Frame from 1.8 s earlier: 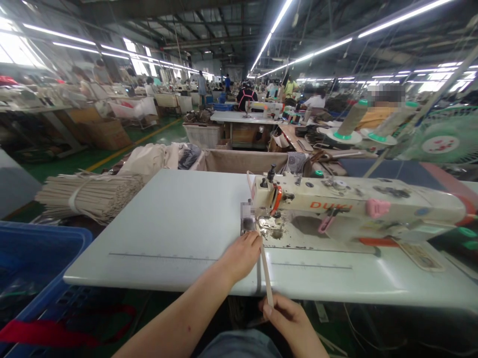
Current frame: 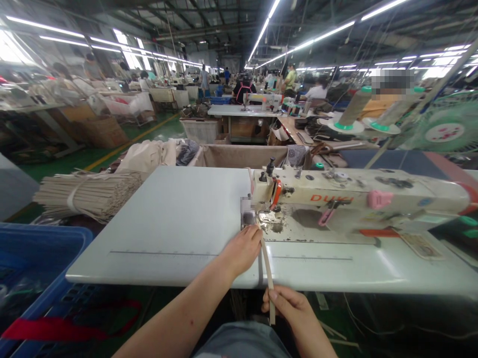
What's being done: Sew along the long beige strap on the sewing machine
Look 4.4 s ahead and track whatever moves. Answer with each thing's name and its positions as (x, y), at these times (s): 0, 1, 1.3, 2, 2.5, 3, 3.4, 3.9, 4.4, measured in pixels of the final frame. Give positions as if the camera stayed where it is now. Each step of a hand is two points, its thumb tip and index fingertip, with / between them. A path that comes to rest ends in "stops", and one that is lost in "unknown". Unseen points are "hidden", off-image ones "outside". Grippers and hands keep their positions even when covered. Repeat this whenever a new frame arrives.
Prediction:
right hand: (268, 288)/(264, 301) (266, 287)/(262, 297) (267, 287)/(264, 299) (267, 288)/(263, 299) (262, 288)/(262, 290) (266, 284)/(262, 291) (267, 286)/(262, 295) (268, 285)/(264, 301) (263, 292)/(265, 304)

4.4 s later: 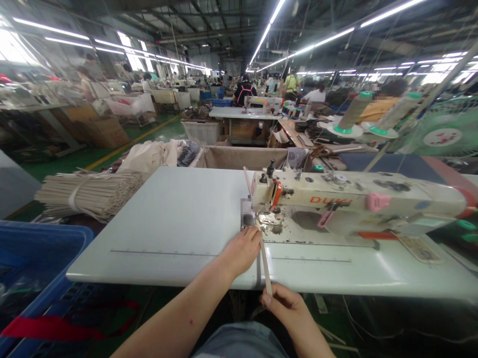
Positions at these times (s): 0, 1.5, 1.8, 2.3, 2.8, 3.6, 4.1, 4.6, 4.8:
long beige strap: (264, 254) (262, 251) (262, 249) (254, 258) (226, 244) (217, 262) (212, 262) (225, 244) (229, 244)
left hand: (259, 244)/(263, 238) (259, 243)/(264, 237) (259, 243)/(265, 237) (258, 238)/(261, 235) (230, 261)/(238, 252) (218, 260)/(219, 244) (227, 241)/(224, 233) (229, 245)/(230, 236) (232, 248)/(231, 235)
right hand: (262, 292)/(264, 305) (260, 286)/(257, 291) (260, 286)/(258, 292) (253, 303)/(253, 314) (234, 329)/(237, 337) (235, 355)/outside (251, 353)/outside (249, 257)/(244, 243) (244, 245)/(240, 228)

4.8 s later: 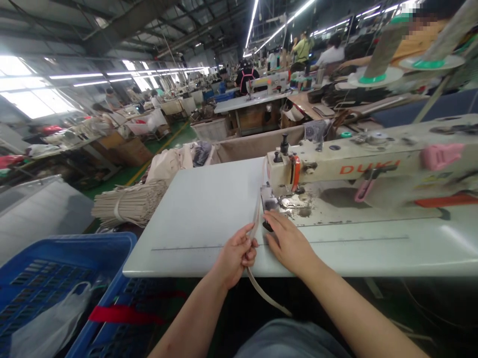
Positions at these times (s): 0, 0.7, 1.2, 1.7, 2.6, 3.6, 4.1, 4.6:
long beige strap: (253, 234) (261, 228) (262, 228) (262, 228) (263, 226) (258, 234) (250, 238) (250, 236)
left hand: (256, 238)/(255, 224) (263, 233)/(263, 227) (267, 235)/(262, 224) (265, 237)/(261, 223) (264, 241)/(260, 225) (253, 253)/(260, 248) (250, 251)/(255, 245) (249, 253)/(251, 248)
right hand: (270, 233)/(262, 216) (266, 232)/(261, 232) (267, 230)/(262, 234) (268, 231)/(263, 233) (270, 230)/(261, 231) (264, 242)/(265, 254) (264, 241)/(251, 227) (265, 248)/(248, 234)

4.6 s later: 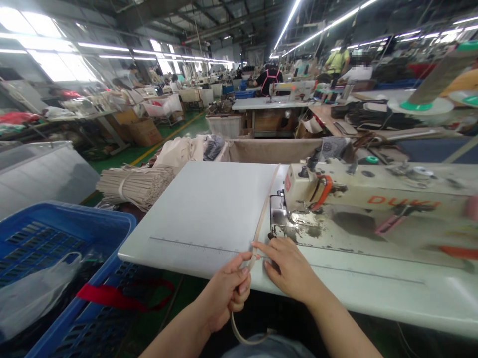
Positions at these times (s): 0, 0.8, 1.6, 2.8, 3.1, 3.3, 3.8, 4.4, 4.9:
long beige strap: (255, 246) (255, 251) (260, 249) (265, 258) (260, 258) (258, 258) (259, 257) (222, 238) (235, 227)
left hand: (254, 265)/(254, 258) (255, 263)/(252, 253) (259, 265)/(255, 252) (263, 272)/(262, 263) (259, 265)/(260, 270) (258, 265)/(260, 269) (252, 266)/(258, 259) (219, 239)/(219, 233) (226, 242)/(236, 232)
right hand: (268, 261)/(252, 243) (263, 260)/(262, 261) (268, 252)/(261, 248) (270, 251)/(268, 264) (265, 263)/(266, 271) (262, 268)/(263, 276) (267, 268)/(253, 265) (290, 269)/(280, 256) (334, 257)/(327, 247)

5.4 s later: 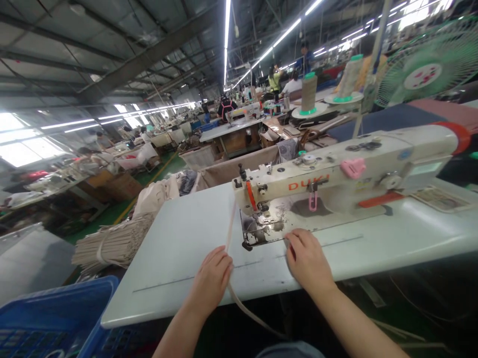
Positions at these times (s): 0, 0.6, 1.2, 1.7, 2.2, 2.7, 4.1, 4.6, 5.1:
long beige strap: (227, 252) (240, 251) (237, 257) stops
left hand: (230, 266)/(235, 265) (248, 243)/(251, 240) (247, 194)/(245, 190) (249, 191)/(248, 193) (244, 193)/(247, 196) (244, 195)/(248, 197) (249, 200)/(247, 207) (247, 208)/(251, 217) (232, 207)/(240, 213)

